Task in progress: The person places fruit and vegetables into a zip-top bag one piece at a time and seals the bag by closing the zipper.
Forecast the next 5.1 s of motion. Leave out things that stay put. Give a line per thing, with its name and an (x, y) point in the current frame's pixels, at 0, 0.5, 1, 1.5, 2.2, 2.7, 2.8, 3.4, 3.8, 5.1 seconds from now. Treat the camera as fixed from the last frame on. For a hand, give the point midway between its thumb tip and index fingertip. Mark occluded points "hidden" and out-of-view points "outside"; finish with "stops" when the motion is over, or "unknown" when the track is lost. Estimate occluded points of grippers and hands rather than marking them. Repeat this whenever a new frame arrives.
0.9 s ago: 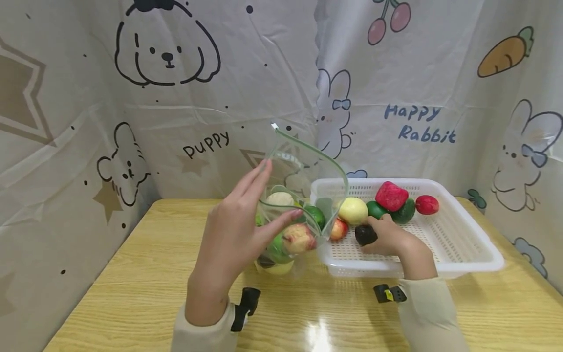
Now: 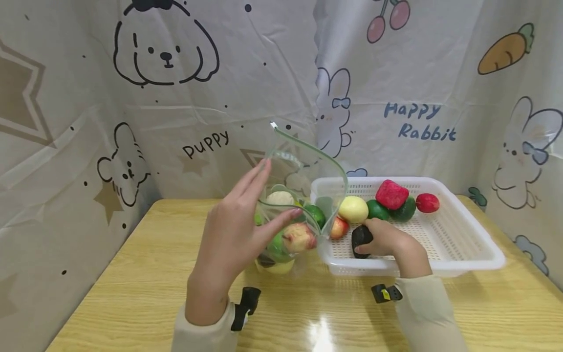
dark avocado: (361, 241) (360, 238) (363, 236) (370, 218) (385, 157) (350, 164) (346, 166) (330, 168) (330, 168) hidden
right hand: (349, 237) (346, 240) (347, 239) (350, 218) (368, 164) (338, 178) (332, 180) (322, 186) (322, 184) (325, 182)

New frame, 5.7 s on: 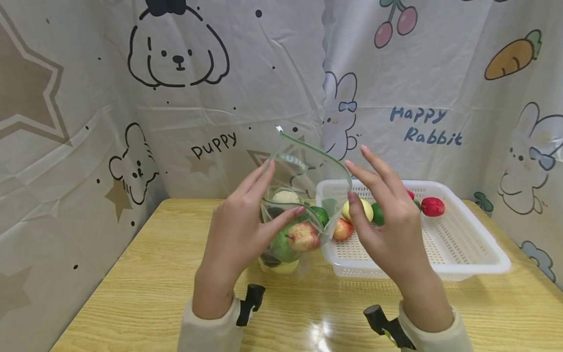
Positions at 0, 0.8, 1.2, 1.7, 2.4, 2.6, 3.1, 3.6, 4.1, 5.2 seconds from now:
glossy red-and-yellow apple: (343, 229) (343, 229) (343, 229) (340, 231) (341, 233) (341, 238) (342, 239) (349, 244) (349, 243) (359, 217)
right hand: (343, 178) (347, 185) (327, 221) (322, 228) (324, 233) (325, 233) (328, 239) (335, 244) (337, 244) (343, 214)

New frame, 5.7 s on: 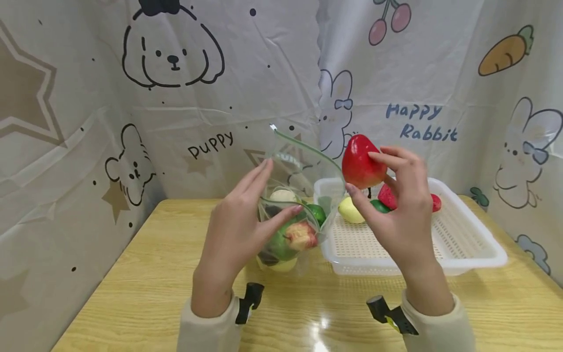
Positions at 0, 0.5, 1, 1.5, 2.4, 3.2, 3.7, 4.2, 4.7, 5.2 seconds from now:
glossy red-and-yellow apple: (363, 162) (326, 173) (323, 176) (280, 217) stops
pale yellow pear: (352, 210) (352, 210) (352, 210) (352, 210) (352, 210) (352, 210) (348, 213) (353, 217) (355, 227) (354, 228)
left hand: (281, 185) (282, 185) (282, 186) (282, 185) (276, 185) (269, 185) stops
right hand: (353, 171) (319, 184) (317, 185) (317, 186) (361, 173) (332, 196) (340, 216) (345, 216) (343, 224) (344, 225)

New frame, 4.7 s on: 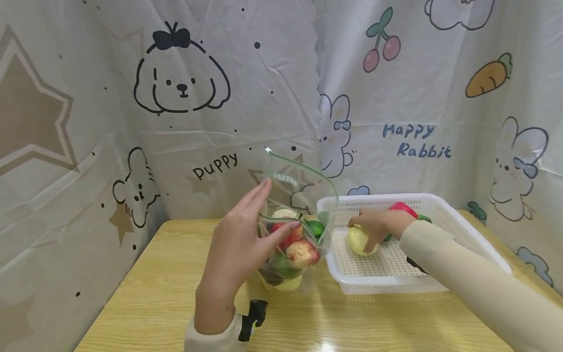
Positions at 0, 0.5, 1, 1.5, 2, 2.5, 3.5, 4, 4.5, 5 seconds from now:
pale yellow pear: (360, 241) (359, 242) (360, 229) (367, 207) (359, 151) (320, 160) (300, 188) (301, 187) (297, 186) (289, 212)
right hand: (347, 239) (348, 240) (349, 228) (353, 208) (346, 155) (308, 163) (291, 189) (291, 188) (288, 179) (296, 166)

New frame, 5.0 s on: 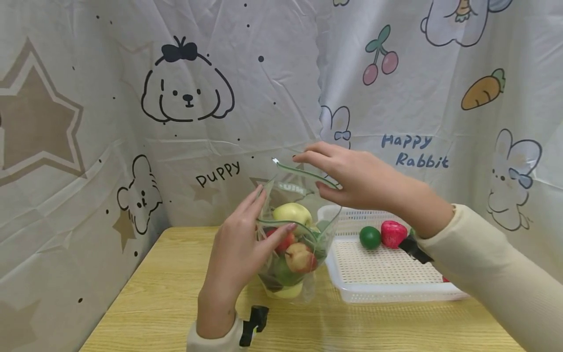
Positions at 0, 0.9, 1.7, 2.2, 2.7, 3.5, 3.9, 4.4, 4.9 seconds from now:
small red pomegranate: (446, 280) (446, 280) (446, 280) (437, 276) (430, 273) (381, 207) (346, 182) (320, 188) (314, 241)
right hand: (299, 174) (357, 193) (417, 264) unknown

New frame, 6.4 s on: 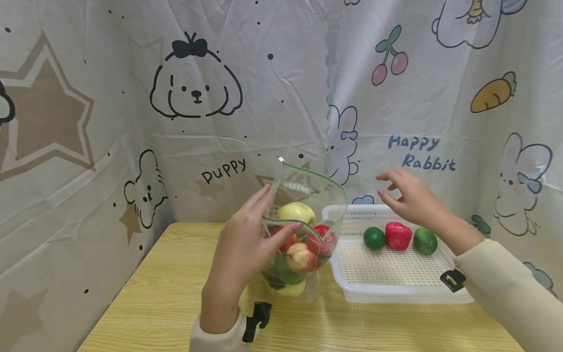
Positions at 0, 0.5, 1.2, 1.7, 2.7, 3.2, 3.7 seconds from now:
red bell pepper: (398, 236) (398, 236) (392, 236) (393, 236) (392, 217) (382, 167) (342, 134)
right hand: (367, 187) (380, 209) (380, 232) (381, 233) (380, 215) (369, 171) (328, 143)

